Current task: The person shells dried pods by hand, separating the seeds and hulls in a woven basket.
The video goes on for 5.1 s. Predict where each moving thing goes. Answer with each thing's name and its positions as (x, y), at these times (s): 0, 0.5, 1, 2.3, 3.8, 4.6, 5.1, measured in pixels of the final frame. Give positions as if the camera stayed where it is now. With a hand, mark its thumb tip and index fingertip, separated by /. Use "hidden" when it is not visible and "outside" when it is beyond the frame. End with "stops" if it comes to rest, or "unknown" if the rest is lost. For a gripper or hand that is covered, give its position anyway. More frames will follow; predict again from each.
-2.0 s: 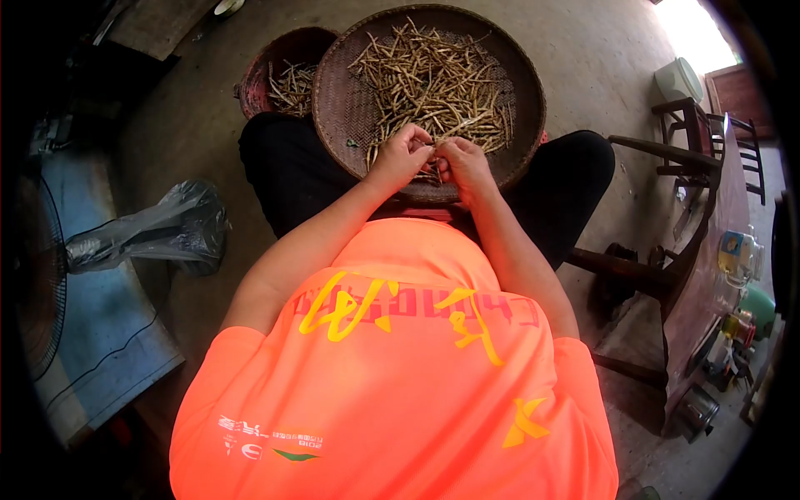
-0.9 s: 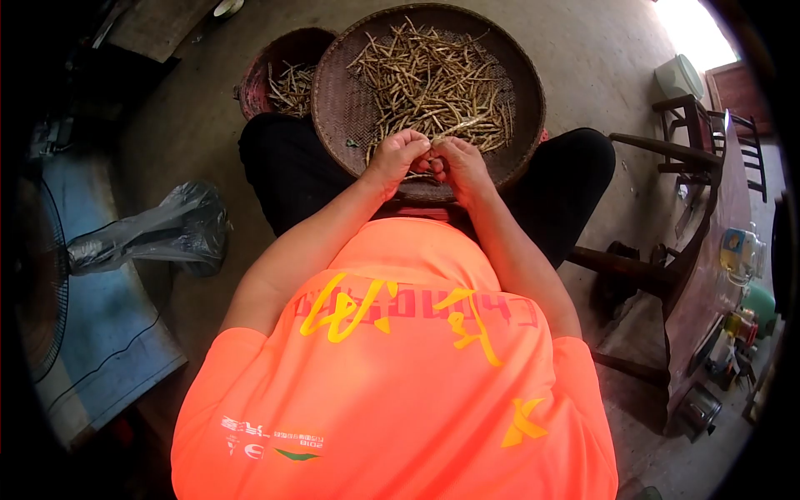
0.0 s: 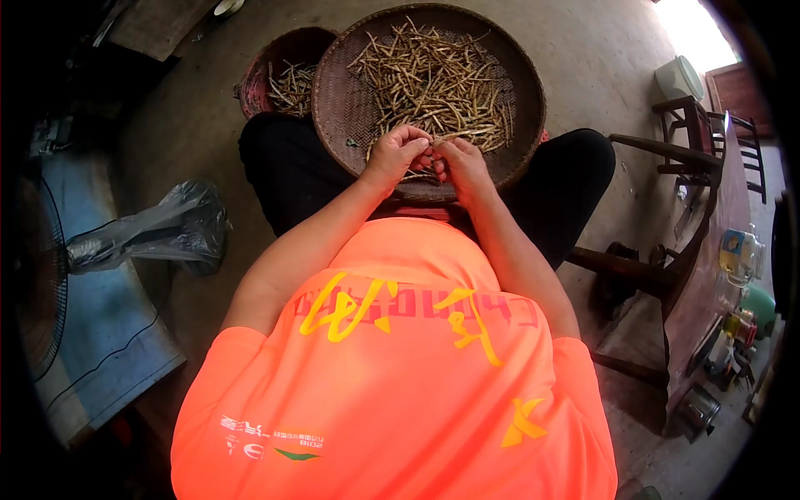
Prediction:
dried tan bean pod: (434, 144) (433, 147) (432, 144) (425, 149) (292, 45) hidden hidden
left hand: (425, 139)/(428, 138) (428, 143)/(429, 144) (426, 142)/(429, 144) (421, 140)/(422, 150) (294, 65)/(297, 67) (396, 145)/(395, 134) (400, 142)/(395, 136)

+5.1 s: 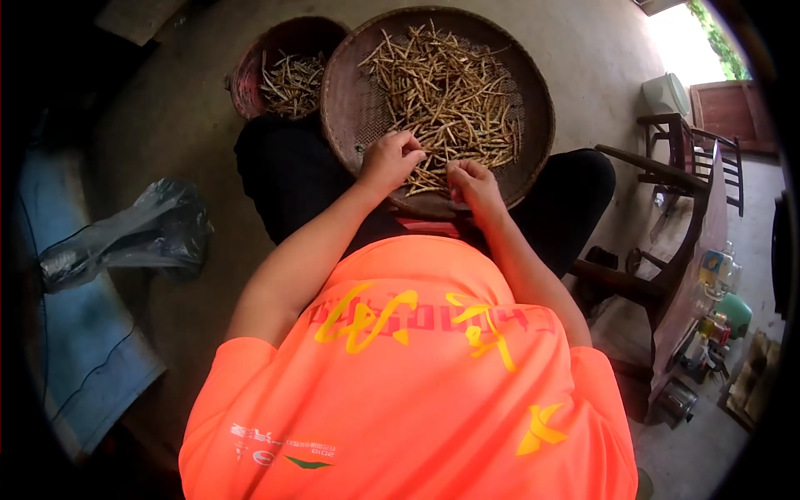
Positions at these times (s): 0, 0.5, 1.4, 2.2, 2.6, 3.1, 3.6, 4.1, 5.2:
dried tan bean pod: (425, 155) (443, 160) (448, 154) (448, 152) (444, 151) (440, 158) (445, 153) (449, 156) (458, 152)
left hand: (419, 154)/(414, 148) (441, 167)/(435, 167) (446, 157)/(442, 161) (442, 146)/(442, 160) (442, 145)/(441, 159) (435, 159)/(434, 166) (441, 152)/(443, 161) (446, 151)/(453, 157) (452, 156)/(452, 157)
right hand: (449, 166)/(449, 171) (449, 156)/(446, 161) (452, 150)/(449, 157) (446, 152)/(445, 157) (444, 154)/(445, 157) (445, 156)/(445, 161) (451, 144)/(451, 149) (457, 143)/(456, 146) (465, 142)/(465, 145)

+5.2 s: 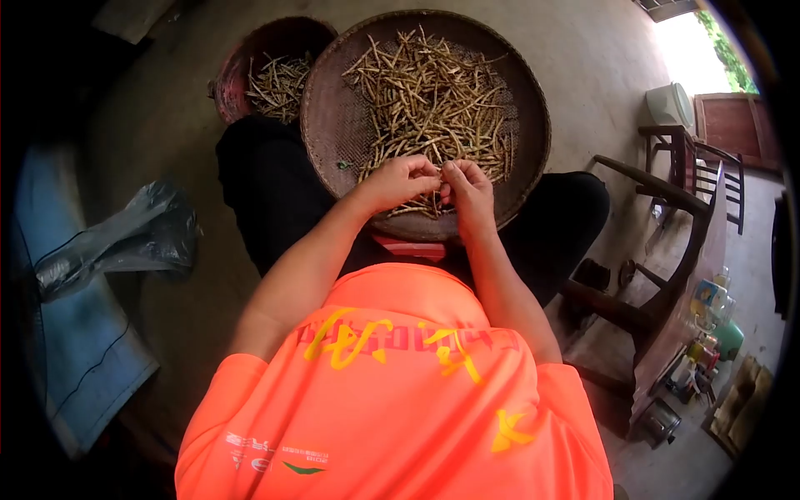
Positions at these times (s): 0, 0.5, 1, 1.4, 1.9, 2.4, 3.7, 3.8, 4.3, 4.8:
dried tan bean pod: (441, 175) (271, 64) hidden hidden hidden hidden hidden hidden hidden hidden
dried tan bean pod: hidden (437, 154) (425, 149) (420, 153) (445, 176) (442, 188) (436, 177) (439, 175) (431, 176) (426, 179)
left hand: (435, 179)/(435, 179) (302, 66)/(310, 69) (419, 153)/(422, 154) (412, 154)/(414, 154) (440, 178)/(439, 180) (439, 189)/(436, 189) (434, 178)/(428, 184) (435, 174)/(428, 182) (427, 170)/(424, 181) (418, 179)/(419, 179)
right hand: (449, 165)/(449, 167) (437, 161)/(444, 152) (431, 150)/(434, 144) (428, 150)/(436, 146) (457, 159)/(455, 161) (452, 177)/(447, 181) (440, 177)/(436, 180) (436, 179)/(434, 181) (434, 179)/(433, 180) (432, 180)/(426, 174)

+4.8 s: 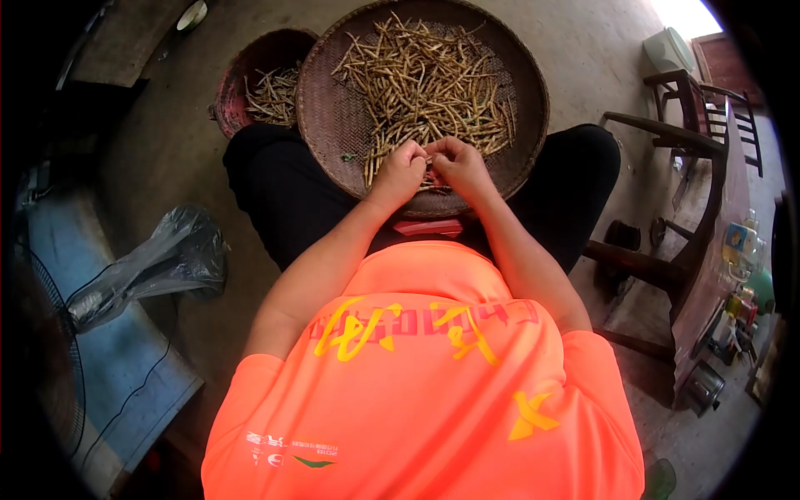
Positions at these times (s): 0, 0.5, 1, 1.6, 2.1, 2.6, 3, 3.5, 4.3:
dried tan bean pod: (428, 156) (427, 151) (431, 147) (428, 152) (426, 158) (431, 154) (430, 154) (444, 137) hidden
left hand: (420, 157)/(421, 158) (421, 150)/(423, 150) (424, 147)/(426, 150) (424, 153)/(424, 152) (423, 155)/(423, 160) (424, 159)/(425, 170) (422, 156)/(425, 167) (407, 157)/(415, 162) (404, 134)/(402, 137)
right hand: (434, 156)/(428, 152) (433, 150)/(430, 155) (434, 147)/(434, 155) (433, 150)/(434, 155) (432, 154)/(431, 158) (440, 145)/(436, 145) (438, 144)/(434, 145) (474, 124)/(469, 123) (445, 139)/(448, 135)

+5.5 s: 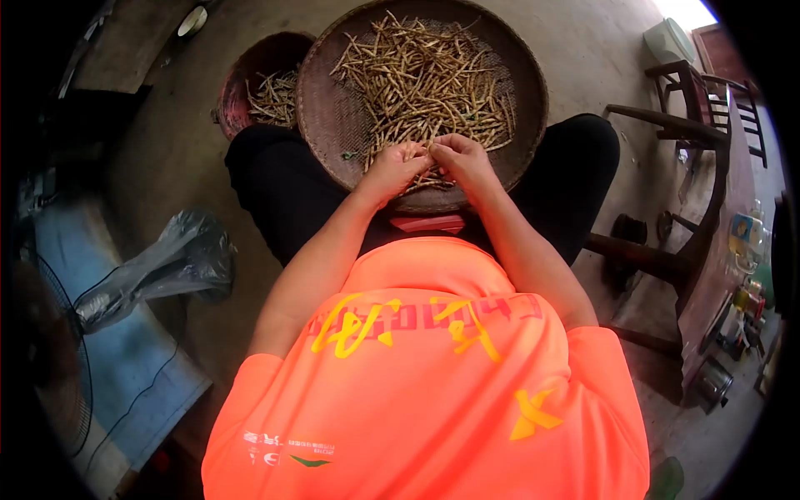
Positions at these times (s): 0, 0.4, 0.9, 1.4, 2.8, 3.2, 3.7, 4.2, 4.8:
left hand: (433, 154)/(430, 161) (427, 153)/(421, 157) (423, 158)/(417, 159) (420, 152)/(421, 166) (413, 152)/(413, 167) (421, 151)/(422, 161) (419, 150)/(417, 152) (398, 140)/(401, 141) (412, 141)/(422, 149)
right hand: (433, 146)/(432, 148) (431, 145)/(430, 148) (433, 148)/(430, 153) (433, 149)/(430, 151) (448, 134)/(442, 128) (429, 139)/(425, 145) (429, 139)/(427, 142) (432, 136)/(429, 138) (439, 131)/(436, 130)

